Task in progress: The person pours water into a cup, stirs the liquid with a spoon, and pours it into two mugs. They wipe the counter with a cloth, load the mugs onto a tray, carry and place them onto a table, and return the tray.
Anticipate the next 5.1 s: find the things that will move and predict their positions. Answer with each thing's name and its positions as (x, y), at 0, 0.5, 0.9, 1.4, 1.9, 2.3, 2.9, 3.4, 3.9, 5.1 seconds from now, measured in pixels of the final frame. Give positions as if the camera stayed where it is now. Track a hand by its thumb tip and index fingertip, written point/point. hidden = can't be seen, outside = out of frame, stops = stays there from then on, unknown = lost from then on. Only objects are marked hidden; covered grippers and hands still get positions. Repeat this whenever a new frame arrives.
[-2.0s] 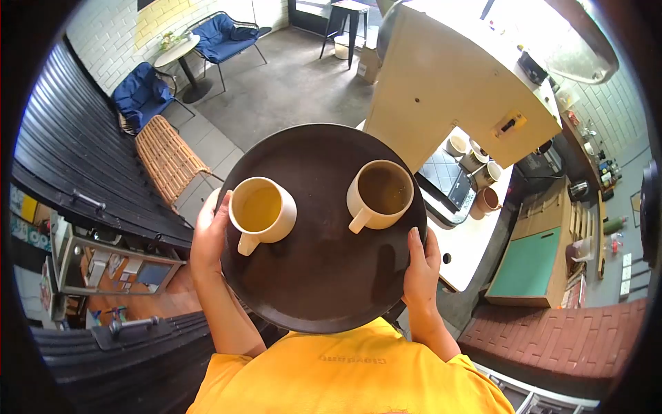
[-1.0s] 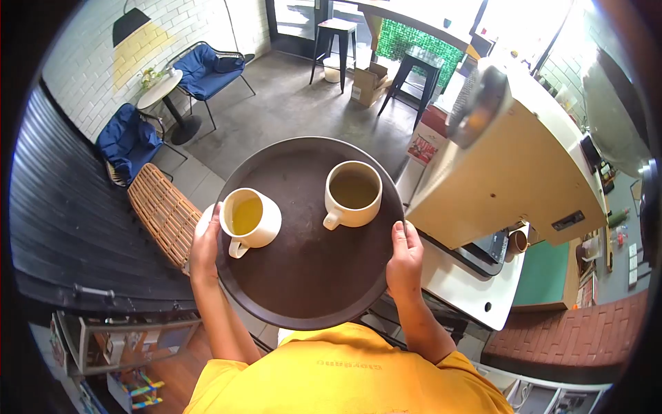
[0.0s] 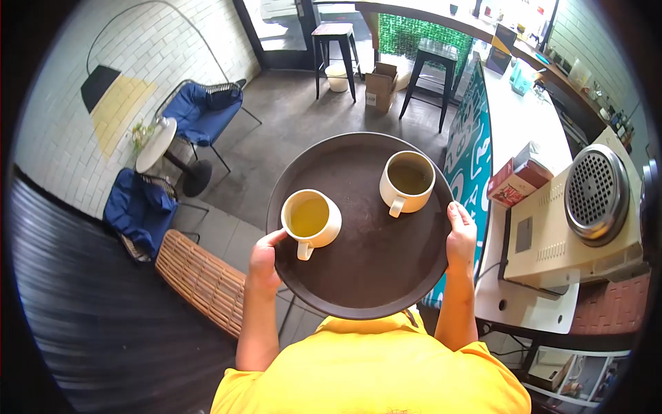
round dark brown serving tray: (361, 225) (369, 98) (352, 70) (344, 37) (354, 18) (340, 15) (314, 17) (313, 15) (317, 15) (317, 10)
cream mug of dark tea: (407, 181) (399, 82) (379, 57) (360, 17) (366, 1) outside outside stops
cream mug of yellow tea: (310, 219) (330, 103) (325, 72) (323, 39) (335, 21) (323, 17) (299, 20) (300, 18) (303, 18) (308, 7)
left hand: (284, 233)/(302, 226) (309, 106)/(324, 102) (309, 69)/(321, 67) (310, 36)/(319, 36) (327, 18)/(333, 18) (315, 15)/(321, 16) (292, 18)/(296, 20) (294, 17)/(297, 18) (298, 17)/(301, 18) (301, 14)/(306, 14)
right hand: (453, 204)/(448, 198) (432, 86)/(428, 89) (395, 43)/(403, 43) (355, 15)/(351, 21) outside/(364, 3) outside outside outside outside (314, 5)/(313, 9)

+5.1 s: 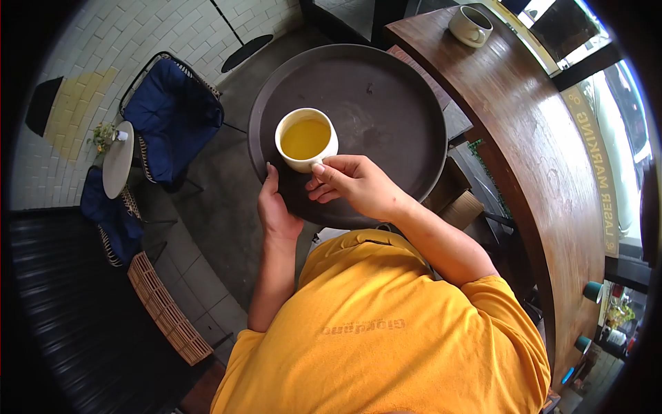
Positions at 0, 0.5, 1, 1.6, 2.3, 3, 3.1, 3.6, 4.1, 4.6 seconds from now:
round dark brown serving tray: (348, 135) (361, 138) (454, 163) (509, 226) (510, 219) (482, 201) (475, 198) (454, 319) outside outside
cream mug of yellow tea: (306, 140) (477, 97) (584, 184) (583, 206) (577, 185) stops
left hand: (268, 166)/(294, 153) (250, 126)/(268, 119) (361, 94)/(374, 88) (480, 163)/(480, 163) (484, 164)/(482, 166) (432, 128)/(438, 129) (421, 124)/(430, 126) (455, 233)/(459, 232) (375, 413)/(372, 408) outside
right hand: (319, 165)/(310, 178) (517, 142)/(493, 147) (592, 207)/(581, 203) (588, 223)/(580, 219) (585, 203)/(575, 204) (562, 253)/(551, 250) (536, 273)/(522, 267) (427, 394)/(435, 373) outside outside

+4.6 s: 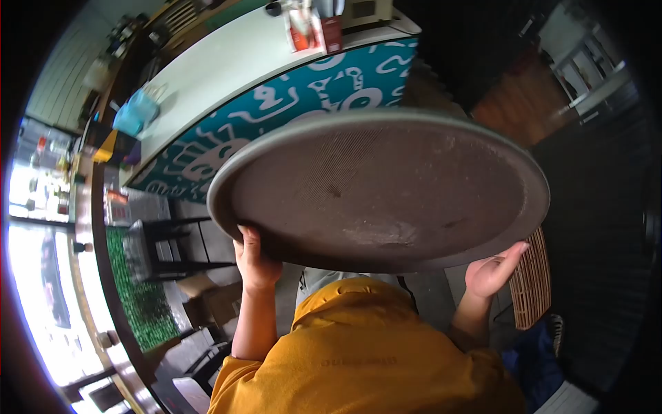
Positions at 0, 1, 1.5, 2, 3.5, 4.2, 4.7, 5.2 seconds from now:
round dark brown serving tray: (378, 193) (466, 59) (500, 27) (470, 3) outside outside outside outside
left hand: (243, 228)/(247, 202) (410, 10)/(416, 14) outside/(458, 0) outside outside outside outside outside
right hand: (523, 245)/(511, 208) (520, 71)/(514, 71) (536, 33)/(529, 32) (499, 1)/(495, 3) outside outside outside outside

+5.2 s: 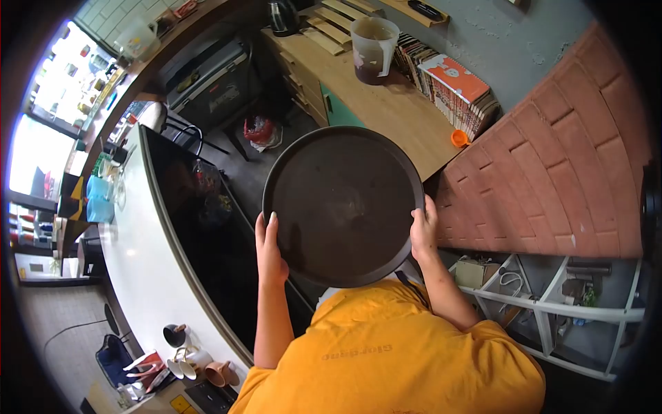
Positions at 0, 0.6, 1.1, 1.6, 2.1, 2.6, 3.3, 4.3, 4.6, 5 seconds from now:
round dark brown serving tray: (343, 206) (389, 134) (400, 127) (402, 124) (405, 123) (398, 118) (398, 118) hidden hidden hidden
left hand: (272, 217)/(269, 210) (350, 110)/(341, 115) (369, 90)/(370, 98) (376, 87)/(374, 97) (378, 87)/(377, 96) (322, 84)/(323, 91) (161, 179)/(166, 180) (126, 217)/(132, 219) (143, 239)/(148, 241) (171, 342)/(183, 343)
right hand: (416, 206)/(418, 193) (438, 156)/(445, 150) (434, 154)/(445, 154) (431, 152)/(444, 156) (428, 150)/(445, 155) (401, 111)/(401, 107) (234, 124)/(235, 120) (131, 153)/(132, 156) (128, 175)/(130, 178) (123, 226)/(127, 228)

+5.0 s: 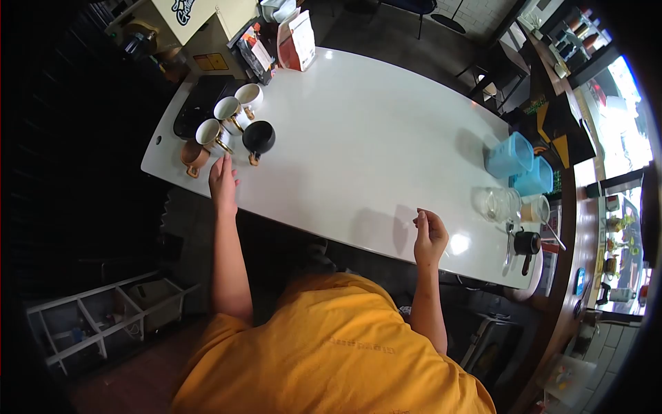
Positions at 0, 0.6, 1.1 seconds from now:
white cup with gold handle: (212, 135) (212, 139) (222, 192)
left hand: (227, 155)/(230, 157) (218, 148)/(228, 152) (230, 212)/(236, 209)
right hand: (422, 215)/(418, 212) (374, 168)/(371, 169) (403, 198)/(398, 196)

